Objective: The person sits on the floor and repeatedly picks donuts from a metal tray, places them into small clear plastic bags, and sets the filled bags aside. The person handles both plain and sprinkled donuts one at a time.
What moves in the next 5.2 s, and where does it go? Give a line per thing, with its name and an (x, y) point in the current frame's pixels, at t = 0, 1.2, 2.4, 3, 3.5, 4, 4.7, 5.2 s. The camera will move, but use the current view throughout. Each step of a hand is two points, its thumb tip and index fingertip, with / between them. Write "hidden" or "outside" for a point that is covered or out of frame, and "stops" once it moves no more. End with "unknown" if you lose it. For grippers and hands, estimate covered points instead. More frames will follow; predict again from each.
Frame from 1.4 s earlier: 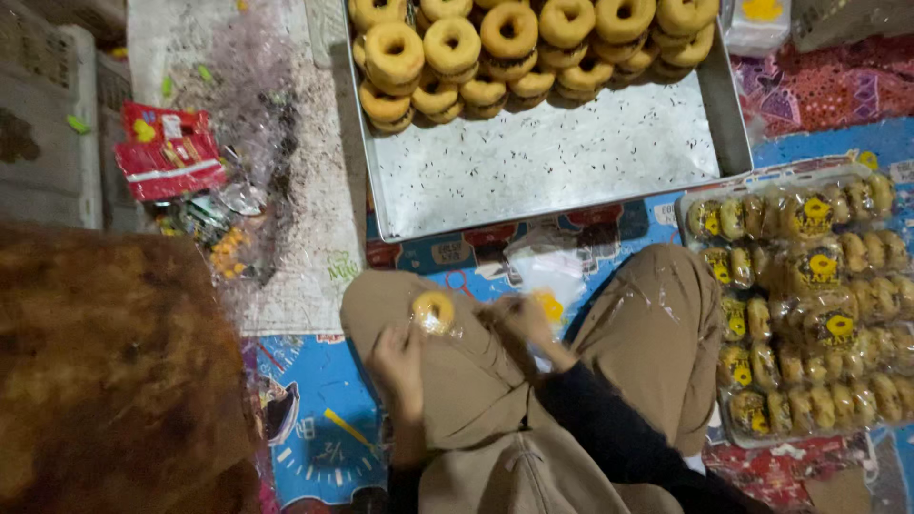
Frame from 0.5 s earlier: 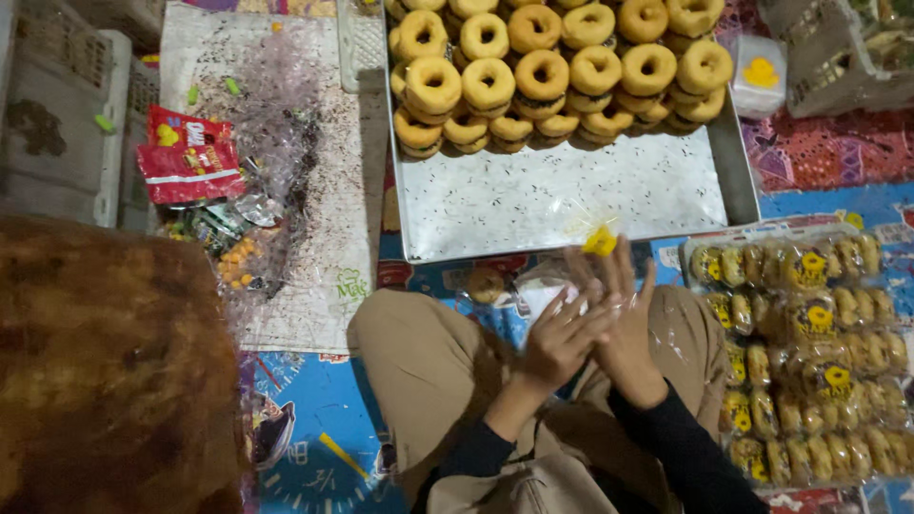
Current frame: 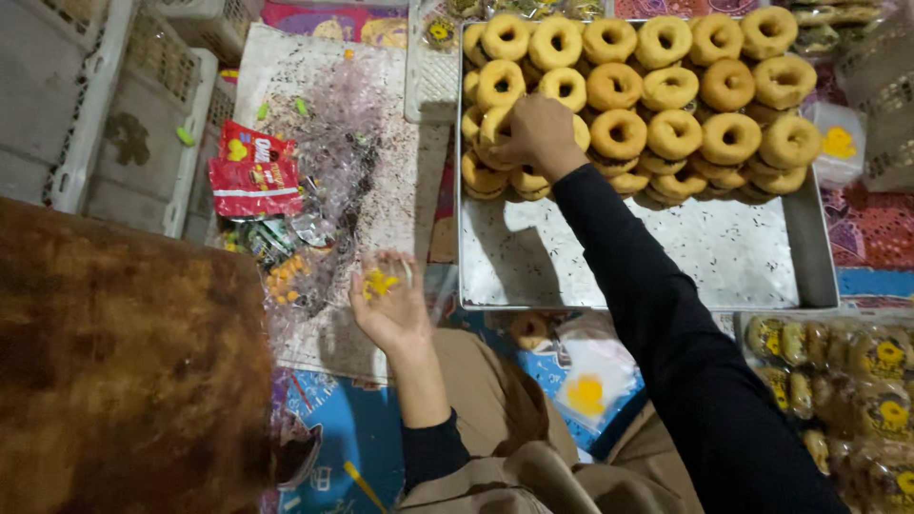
chocolate sprinkled donut: (500, 133) (560, 379) (557, 381) (666, 459) (584, 483) (491, 398) (463, 389) (588, 392)
clear bag with yellow logo: (381, 283) (503, 394) (557, 401) (693, 486) (603, 510) (496, 399) (464, 394) (590, 393)
left hand: (352, 276)/(365, 260) (514, 387)/(532, 291) (535, 363)/(544, 312) (613, 458)/(610, 448) (538, 444)/(544, 437) (471, 328)/(464, 336) (436, 388)/(434, 394) (526, 346)/(532, 332)
right hand: (490, 146)/(517, 113) (558, 394)/(571, 337) (605, 385)/(617, 362) (666, 467)/(650, 439) (636, 367)/(633, 336) (527, 323)/(518, 329) (488, 386)/(489, 395) (568, 395)/(586, 365)

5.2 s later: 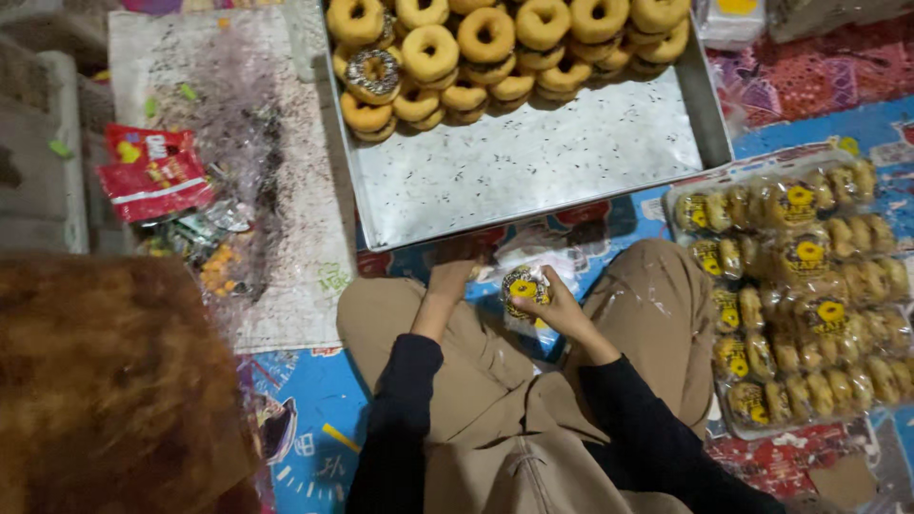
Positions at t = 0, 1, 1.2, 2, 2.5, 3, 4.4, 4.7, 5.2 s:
metal tray of donuts: (526, 86) (526, 86) (526, 86) (534, 108) (506, 111) (528, 84) (497, 49) (497, 62) (497, 62)
chocolate sprinkled donut: (526, 291) (837, 428) (809, 409) (840, 362) stops
clear bag with yellow logo: (526, 291) (837, 428) (809, 409) (840, 362) stops
left hand: (474, 271)/(477, 257) (771, 379)/(757, 336) (697, 341)/(693, 324) (406, 246)/(402, 254) (411, 308)/(410, 303) (382, 173)/(383, 186) (327, 205)/(338, 196) (367, 236)/(361, 234) (524, 292)/(498, 281)
right hand: (514, 302)/(527, 271) (853, 434)/(867, 444) (844, 425)/(839, 436) (560, 228)/(615, 207) (649, 101)/(653, 82) (601, 261)/(591, 259) (703, 146)/(688, 135) (686, 194)/(671, 175) (551, 258)/(560, 242)

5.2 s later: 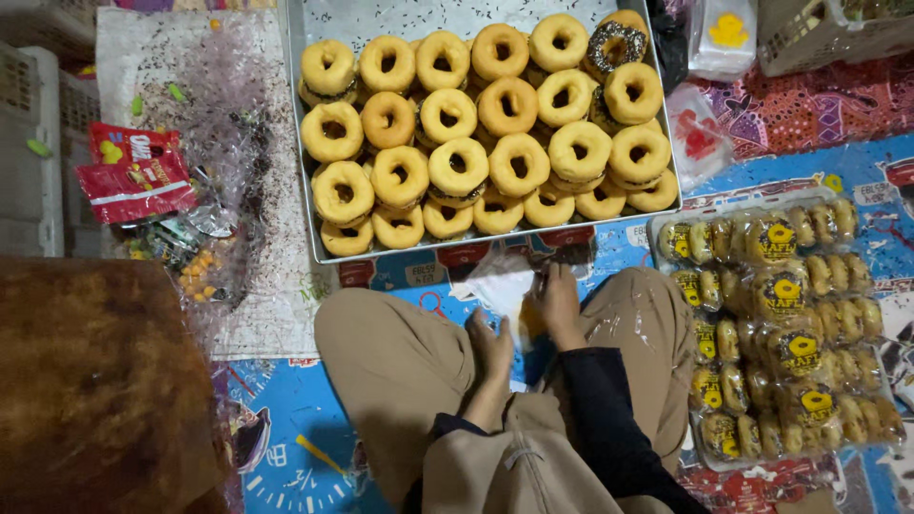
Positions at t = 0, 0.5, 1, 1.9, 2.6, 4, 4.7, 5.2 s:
chocolate sprinkled donut: (638, 153) (638, 153) (638, 153) (638, 153) (638, 153) (517, 325) (549, 420) (571, 444)
clear bag with yellow logo: hidden hidden hidden (524, 301) (538, 294) (508, 329) (557, 443) (580, 475)
left hand: (508, 319)/(482, 306) (504, 297)/(487, 277) (496, 290)/(487, 279) (522, 338)/(515, 309) (546, 294)/(550, 288) (463, 299)/(479, 262) (488, 334)/(509, 319) (547, 423)/(534, 398)
right hand: (536, 284)/(546, 269) (550, 285)/(557, 270) (517, 289)/(516, 278) (558, 248)/(563, 241) (547, 307)/(538, 288) (518, 356)/(539, 316) (540, 386)/(531, 374) (576, 402)/(573, 382)

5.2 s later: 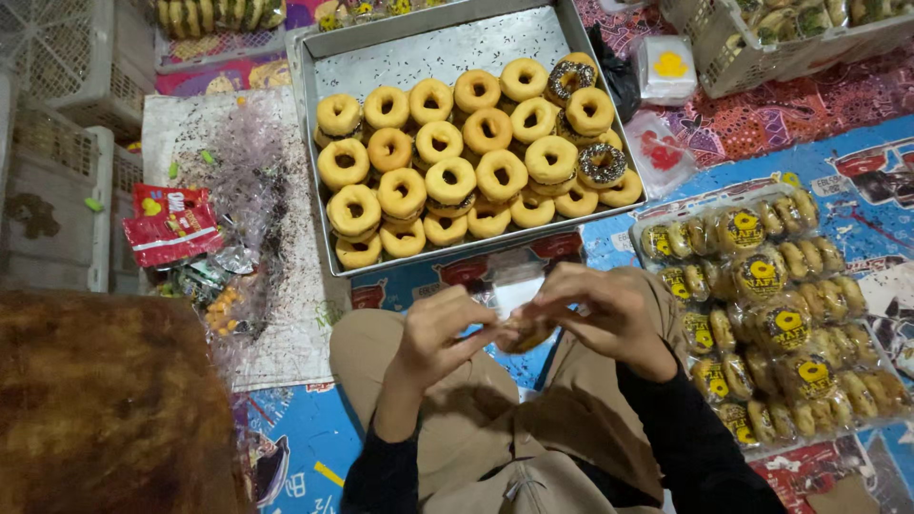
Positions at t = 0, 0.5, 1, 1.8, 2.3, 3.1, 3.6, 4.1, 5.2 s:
chocolate sprinkled donut: (523, 333) (481, 317) (418, 326) (452, 286) stops
clear bag with yellow logo: (520, 330) (481, 317) (420, 323) (452, 286) stops
chocolate sprinkled donut: (551, 158) (551, 158) (551, 158) (551, 158) (551, 158) (510, 295) (485, 304) (457, 310) (510, 313)
clear bag with yellow logo: hidden hidden hidden (509, 298) (452, 283) (465, 271) (436, 289) (445, 307) (510, 312)
left hand: (514, 345)/(500, 323) (467, 350)/(465, 338) (397, 318)/(396, 319) (511, 297)/(493, 287) (433, 272)/(442, 268) (446, 279)/(463, 263) (451, 301)/(453, 242) (429, 297)/(435, 267) (497, 356)/(495, 336)
right hand: (533, 320)/(525, 299) (507, 337)/(498, 318) (442, 323)/(438, 322) (525, 320)/(523, 318) (516, 231)/(533, 226) (518, 320)/(537, 282) (502, 325)/(508, 284) (491, 336)/(496, 312) (533, 337)/(525, 323)

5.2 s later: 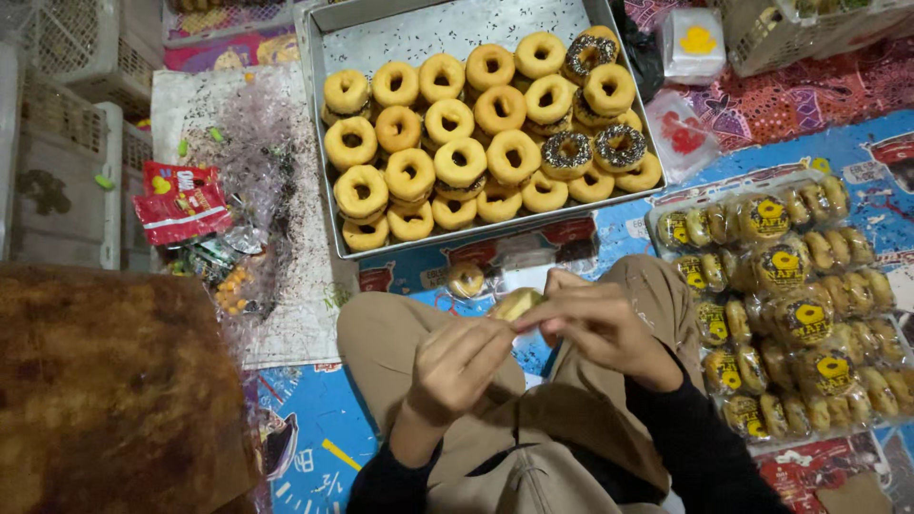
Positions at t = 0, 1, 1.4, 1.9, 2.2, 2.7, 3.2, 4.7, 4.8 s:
chocolate sprinkled donut: (466, 280) (466, 280) (465, 284) (577, 311) (729, 363) hidden hidden hidden hidden
clear bag with yellow logo: (466, 280) (466, 280) (465, 284) (577, 311) (729, 363) hidden hidden hidden hidden
chocolate sprinkled donut: (517, 307) (418, 339) (520, 305) (633, 313) (734, 352) (833, 464) (841, 415) stops
clear bag with yellow logo: (517, 307) (417, 339) (519, 304) (633, 312) (736, 352) (834, 464) (841, 415) stops
chocolate sprinkled donut: (513, 157) (513, 157) (513, 157) (513, 157) (513, 157) (513, 157) (513, 157) (515, 138) (530, 188)
left hand: (502, 349)/(501, 329) (398, 340)/(393, 355) (467, 291)/(464, 274) (565, 312)/(568, 305) (718, 354)/(700, 315) (670, 320)/(668, 311) (474, 297)/(479, 292) (402, 269)/(419, 261) (408, 265)/(428, 255)
right hand: (540, 331)/(532, 316) (442, 341)/(447, 339) (503, 323)/(512, 294) (632, 321)/(651, 303) (743, 378)/(758, 365) (865, 489)/(856, 485) (676, 340)/(679, 329) (510, 163)/(535, 146) (529, 202)/(545, 166)

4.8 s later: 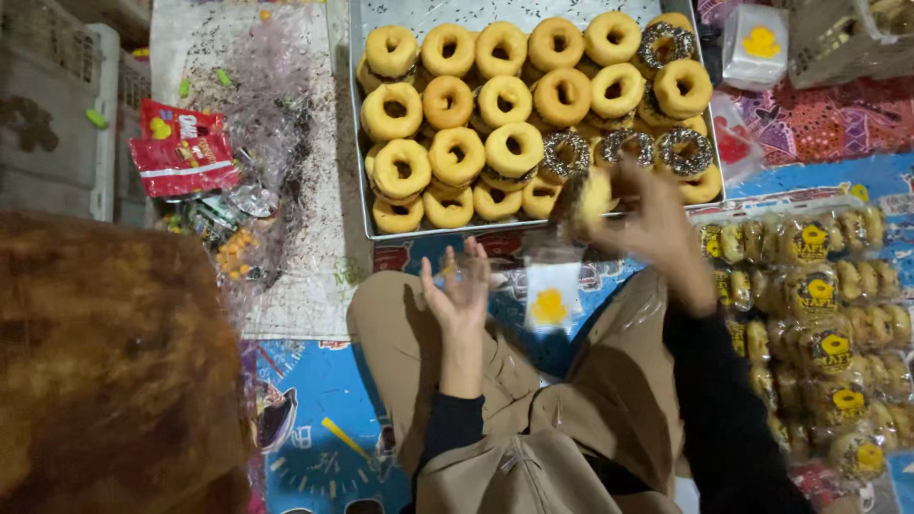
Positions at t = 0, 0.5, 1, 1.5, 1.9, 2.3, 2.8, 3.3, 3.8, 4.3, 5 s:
chocolate sprinkled donut: (583, 204) (503, 298) (538, 313) (582, 340) (489, 386) (449, 310) (479, 285) (487, 286) (487, 286) (487, 286) hidden
clear bag with yellow logo: (454, 271) (492, 302) (550, 330) (614, 372) (501, 402) (452, 308) (480, 285) (487, 286) (487, 286) (487, 286) hidden
chocolate sprinkled donut: (513, 148) (513, 148) (513, 148) (513, 148) (513, 148) (513, 148) (513, 148) (513, 148) (513, 148) (527, 248) (445, 286)
clear bag with yellow logo: hidden hidden hidden hidden hidden hidden hidden (528, 286) (457, 282) (432, 280) (437, 287)
left hand: (423, 261)/(445, 251) (465, 284)/(474, 241) (494, 294)/(499, 269) (541, 368)/(547, 352) (466, 341)/(464, 337) (422, 307)/(413, 309) (461, 280)/(456, 281) (525, 287)/(511, 269) (428, 273)/(440, 256) (398, 277)/(416, 260) (471, 306)/(479, 252)
right hand: (579, 220)/(601, 179) (527, 334)/(541, 298) (551, 330)/(554, 319) (577, 363)/(574, 342) (565, 292)/(568, 268) (468, 303)/(463, 308) (535, 288)/(534, 276) (536, 294)/(537, 295) (491, 294)/(487, 262) (531, 261)/(545, 203) (510, 329)/(517, 305)

